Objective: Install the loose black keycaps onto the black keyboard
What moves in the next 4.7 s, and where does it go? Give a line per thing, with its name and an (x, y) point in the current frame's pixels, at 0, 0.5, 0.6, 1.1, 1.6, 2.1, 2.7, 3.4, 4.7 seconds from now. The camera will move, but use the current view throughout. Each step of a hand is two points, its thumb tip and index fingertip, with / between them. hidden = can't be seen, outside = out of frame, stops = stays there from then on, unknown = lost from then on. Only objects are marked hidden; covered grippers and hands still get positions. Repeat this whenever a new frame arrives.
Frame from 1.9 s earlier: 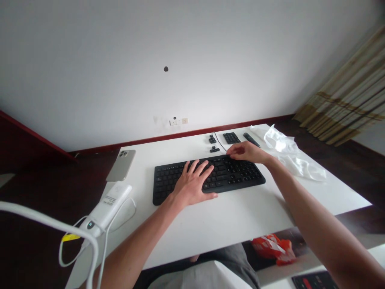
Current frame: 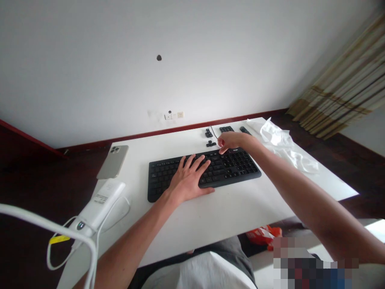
black keycap: (207, 130) (207, 130) (207, 130) (207, 130) (207, 130) (209, 124) (225, 148) stops
right hand: (222, 153)/(221, 149) (222, 154)/(225, 151) (221, 150)/(222, 147) (208, 127)/(206, 127) (207, 130)/(205, 129) (211, 125)/(207, 124) (227, 150)/(224, 149) (231, 152)/(226, 150) (230, 148)/(227, 148)

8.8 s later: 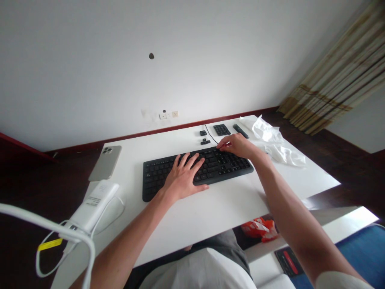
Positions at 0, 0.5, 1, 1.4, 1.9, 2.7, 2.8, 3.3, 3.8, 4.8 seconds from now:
black keycap: (218, 149) (218, 149) (218, 150) (225, 150) (231, 156) (230, 155) (229, 155) (229, 156) (225, 157) (229, 154)
right hand: (222, 148)/(218, 149) (223, 148)/(217, 151) (223, 148)/(217, 151) (228, 150)/(225, 151) (233, 157)/(229, 154) (233, 157)/(228, 157) (233, 157)/(228, 156) (237, 156)/(228, 158) (226, 159)/(227, 157) (232, 156)/(228, 153)

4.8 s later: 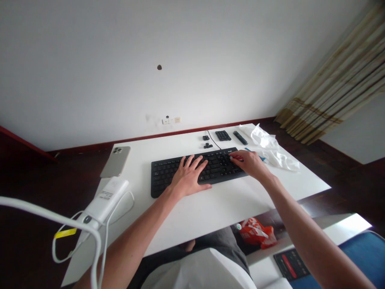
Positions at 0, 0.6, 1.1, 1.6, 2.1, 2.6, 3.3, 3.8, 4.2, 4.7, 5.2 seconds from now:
black keycap: (230, 157) (226, 153) (223, 156) (222, 156) (221, 155) (218, 158) hidden hidden hidden hidden hidden
black keycap: hidden hidden hidden hidden hidden hidden (205, 137) (197, 143) (193, 145) (223, 151) (222, 162)
right hand: (233, 159)/(229, 157) (226, 155)/(225, 153) (226, 157)/(221, 157) (226, 159)/(220, 160) (226, 159)/(220, 156) (223, 161)/(216, 158) (209, 139)/(205, 136) (200, 142)/(199, 143) (193, 145)/(193, 145) (224, 152)/(223, 150) (224, 164)/(223, 161)

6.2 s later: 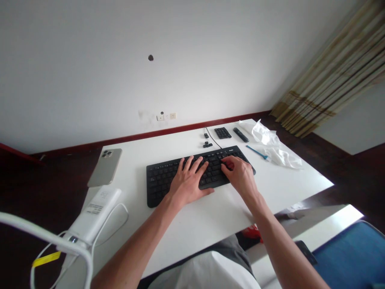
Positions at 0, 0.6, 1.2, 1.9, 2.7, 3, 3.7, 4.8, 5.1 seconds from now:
black keycap: (222, 162) (222, 163) (225, 163) (223, 164) (223, 163) (223, 164) (230, 164) hidden hidden
right hand: (224, 164)/(222, 162) (224, 164)/(222, 162) (227, 163)/(225, 162) (225, 166)/(222, 162) (227, 168)/(222, 163) (233, 171)/(222, 163) (233, 174)/(225, 158) (218, 137)/(215, 135) (206, 134)/(206, 132)

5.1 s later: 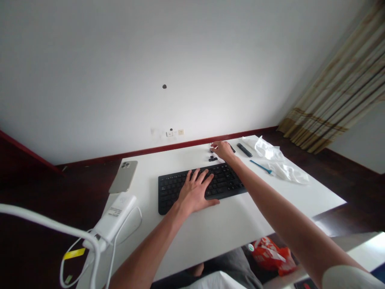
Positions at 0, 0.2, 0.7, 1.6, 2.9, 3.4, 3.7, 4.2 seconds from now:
black keycap: (212, 150) (211, 150) (214, 151) (235, 169) (230, 172) stops
right hand: (212, 149)/(211, 147) (211, 150)/(211, 147) (214, 151)/(212, 149) (235, 169)/(234, 167) (232, 173)/(229, 172) (233, 173)/(230, 174) (235, 174)/(229, 174) (241, 179)/(230, 175)

